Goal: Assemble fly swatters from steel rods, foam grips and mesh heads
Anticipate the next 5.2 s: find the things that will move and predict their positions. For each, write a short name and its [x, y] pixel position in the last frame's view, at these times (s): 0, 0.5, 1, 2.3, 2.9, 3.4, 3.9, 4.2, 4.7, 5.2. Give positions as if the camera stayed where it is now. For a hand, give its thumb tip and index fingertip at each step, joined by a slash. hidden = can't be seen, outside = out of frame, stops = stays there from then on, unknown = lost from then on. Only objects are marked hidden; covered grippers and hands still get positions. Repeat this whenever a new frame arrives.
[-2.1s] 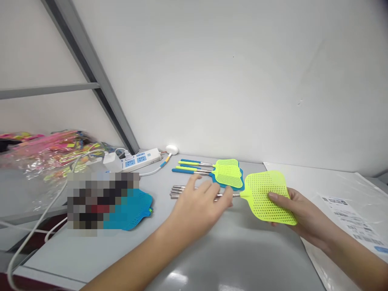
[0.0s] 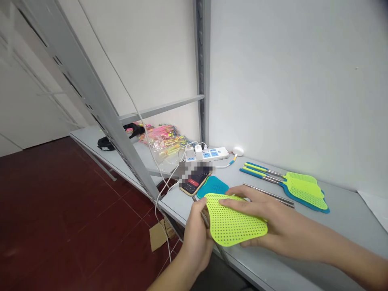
lime green mesh swatter head: [235, 221] [216, 190] [213, 192] [208, 191] [210, 188] [212, 188] [213, 188] stops
steel rod: [209, 226] [197, 219] [205, 220] [203, 223] [212, 204] [266, 191] stops
left hand: [208, 196]/[217, 200] [183, 191]/[184, 200] [192, 193]/[195, 200] [192, 194]/[196, 201] [189, 186]/[195, 192] [228, 198]/[230, 190] [225, 205]/[227, 197] [223, 208]/[226, 198] [216, 207]/[210, 212] [218, 211]/[209, 212]
right hand: [240, 239]/[219, 201] [234, 192]/[219, 180] [228, 199]/[216, 185] [209, 207]/[214, 167] [219, 187]/[214, 186] [275, 194]/[269, 197] [272, 187]/[268, 189] [241, 186]/[238, 186] [214, 186]/[219, 185] [254, 173]/[255, 173]

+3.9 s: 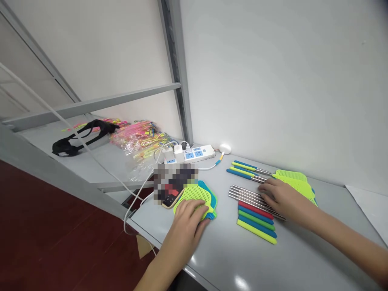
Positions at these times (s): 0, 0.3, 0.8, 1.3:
left hand: [207, 221]/[211, 210] [206, 225]/[209, 213] [197, 224]/[189, 232] [200, 229]/[188, 232]
right hand: [261, 192]/[257, 194] [226, 197]/[224, 194] [193, 198]/[203, 194] [242, 176]/[243, 175]

